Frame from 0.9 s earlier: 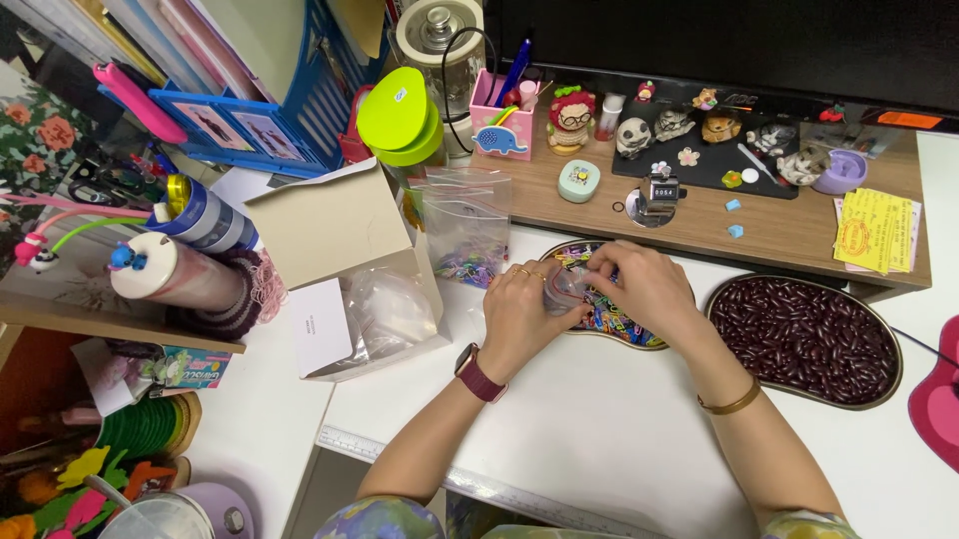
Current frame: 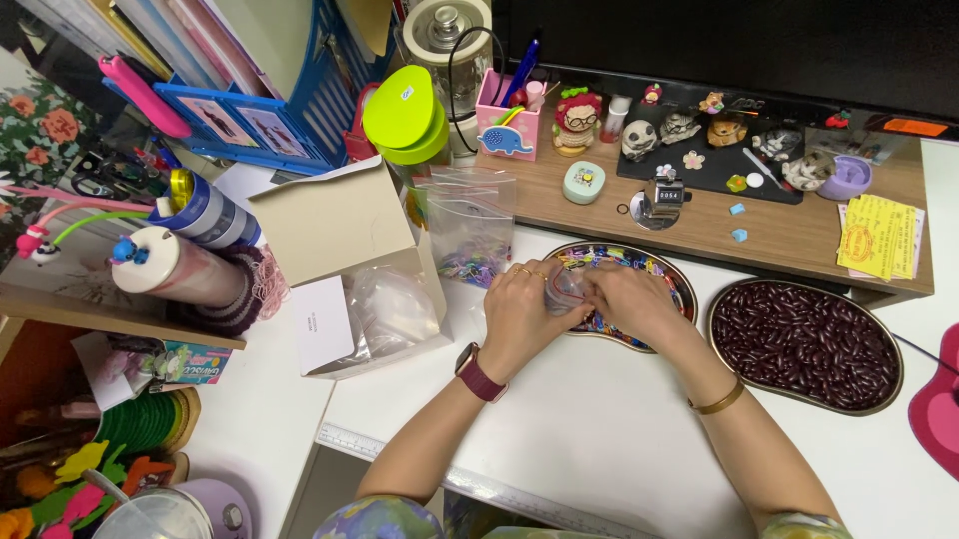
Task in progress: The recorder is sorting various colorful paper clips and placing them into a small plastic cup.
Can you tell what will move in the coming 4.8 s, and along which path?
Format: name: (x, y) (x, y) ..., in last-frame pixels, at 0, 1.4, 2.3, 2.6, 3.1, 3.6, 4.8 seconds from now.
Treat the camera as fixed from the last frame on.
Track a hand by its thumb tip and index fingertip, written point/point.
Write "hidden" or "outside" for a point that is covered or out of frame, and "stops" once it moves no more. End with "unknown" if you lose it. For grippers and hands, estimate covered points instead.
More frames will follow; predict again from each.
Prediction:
right hand: (597, 303)/(592, 291) (595, 311)/(576, 274) (586, 281)/(581, 281) (585, 289)/(582, 266) (594, 289)/(601, 289) (579, 290)/(573, 286) (604, 290)/(600, 283)

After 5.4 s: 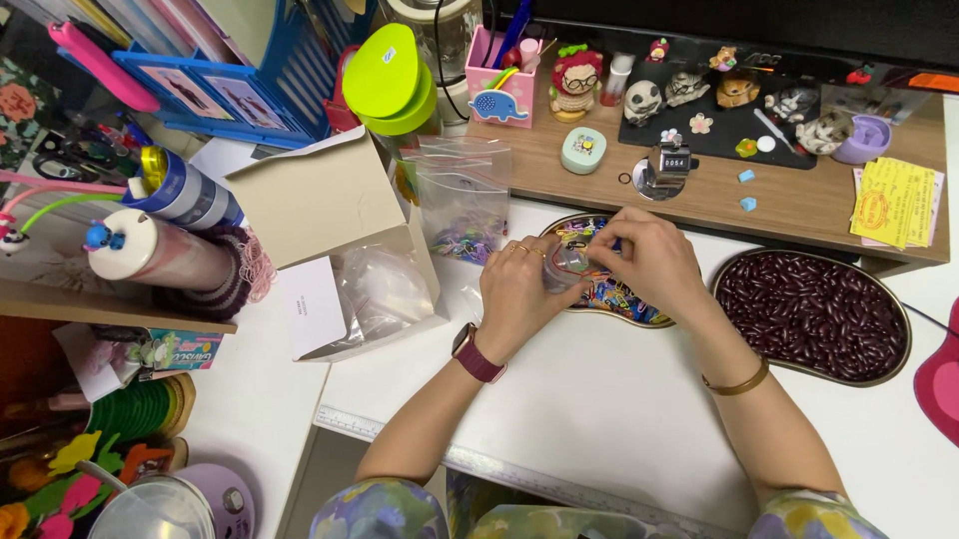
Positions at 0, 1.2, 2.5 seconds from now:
right hand: (596, 254)/(599, 255) (621, 281)/(629, 282) (601, 293)/(623, 272)

